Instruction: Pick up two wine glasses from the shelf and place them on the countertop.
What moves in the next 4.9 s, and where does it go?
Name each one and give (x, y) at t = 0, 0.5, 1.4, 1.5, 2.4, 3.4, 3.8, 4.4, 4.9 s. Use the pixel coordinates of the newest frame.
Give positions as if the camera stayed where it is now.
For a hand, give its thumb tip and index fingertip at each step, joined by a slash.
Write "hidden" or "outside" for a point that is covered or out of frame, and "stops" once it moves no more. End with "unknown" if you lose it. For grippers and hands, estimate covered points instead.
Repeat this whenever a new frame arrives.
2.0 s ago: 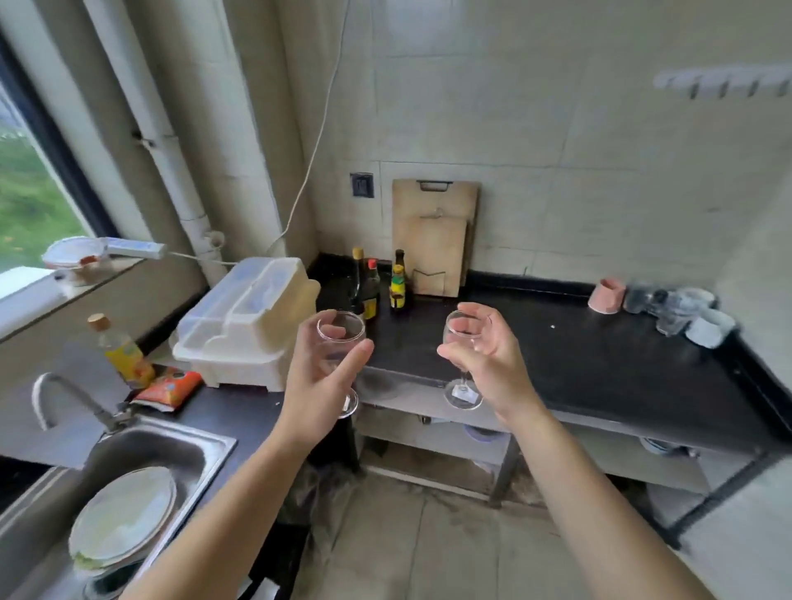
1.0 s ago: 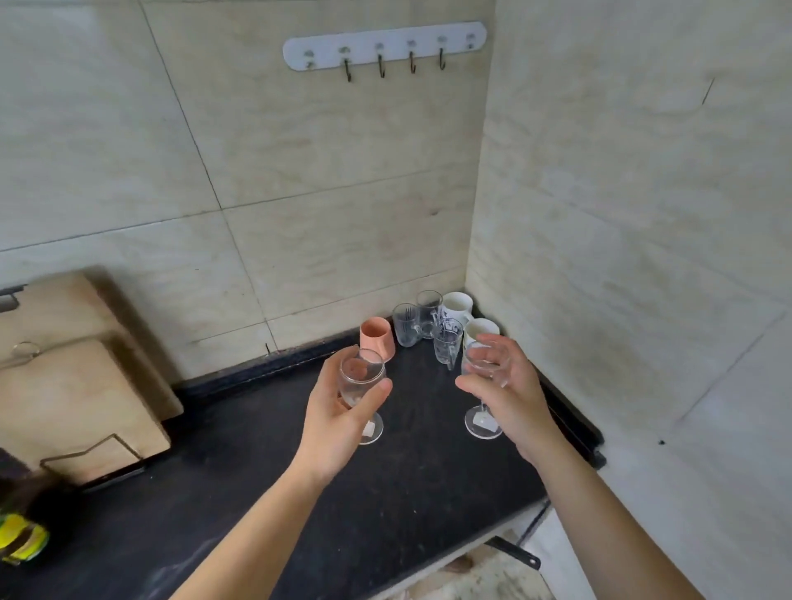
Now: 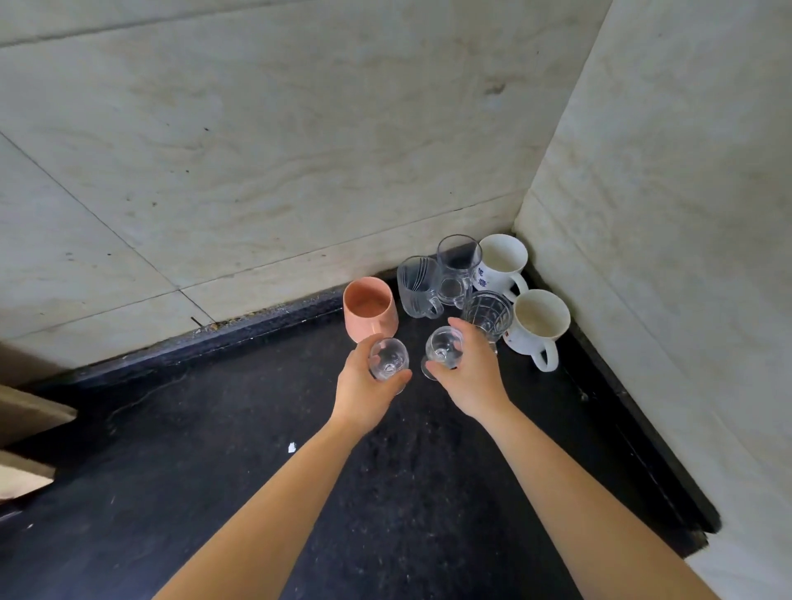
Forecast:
left hand: (408, 373)/(388, 338) (409, 362)/(384, 320) unknown

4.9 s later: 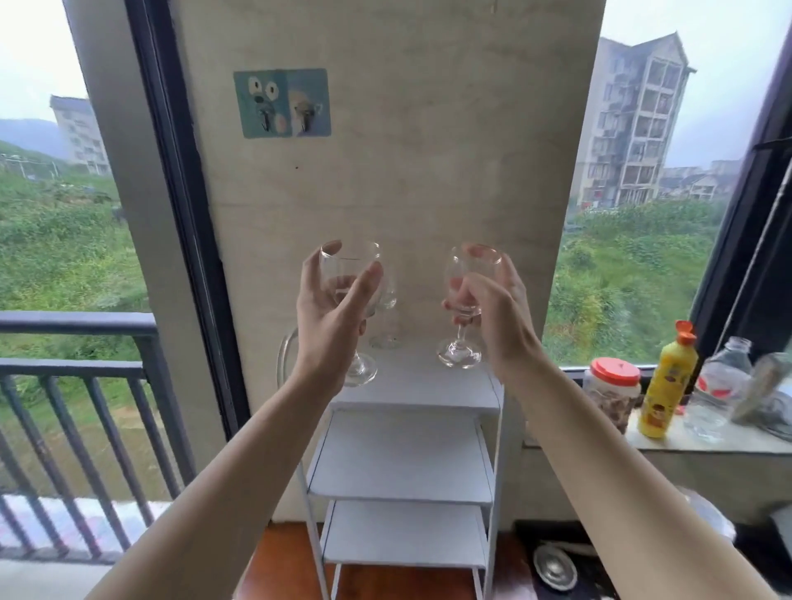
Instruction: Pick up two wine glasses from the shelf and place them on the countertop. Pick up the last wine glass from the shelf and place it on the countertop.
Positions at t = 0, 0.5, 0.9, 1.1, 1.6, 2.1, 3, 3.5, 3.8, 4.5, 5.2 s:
large clear wine glass: (351, 297) (607, 469) hidden hidden hidden hidden hidden hidden hidden hidden hidden
clear stemmed wine glass: (469, 294) outside hidden hidden hidden hidden hidden hidden hidden hidden hidden
left hand: (378, 268)/(349, 247) (676, 483)/(615, 406) unknown
right hand: (459, 298)/(456, 255) outside unknown

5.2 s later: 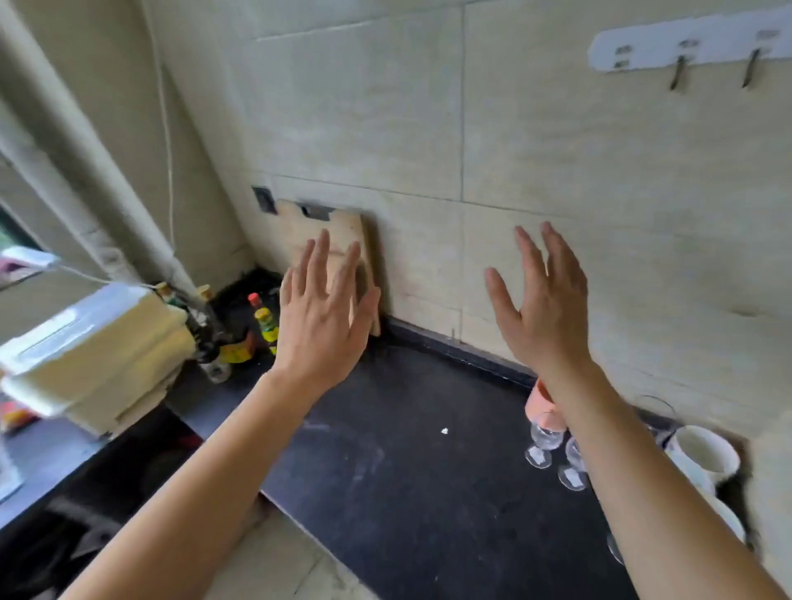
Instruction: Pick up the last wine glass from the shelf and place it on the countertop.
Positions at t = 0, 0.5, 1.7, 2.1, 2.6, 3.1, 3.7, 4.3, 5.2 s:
left hand: (371, 292)/(352, 250) outside unknown
right hand: (493, 271)/(518, 232) outside unknown

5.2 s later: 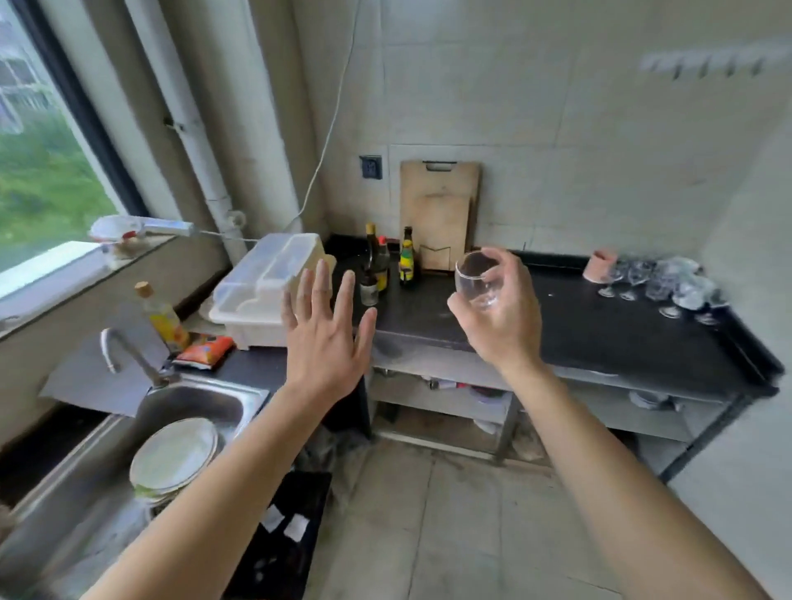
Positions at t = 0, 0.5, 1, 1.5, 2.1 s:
clear wine glass: (479, 287) (616, 247) (740, 252) (713, 255) (657, 286)
left hand: (368, 309)/(346, 278) (540, 252)/(527, 237) (648, 252)/(645, 231) (656, 266)/(642, 260) (613, 317)/(608, 310)
right hand: (456, 295)/(479, 256) (596, 246)/(622, 224) (718, 245)/(757, 233) (702, 252)/(721, 243) (647, 283)/(663, 276)

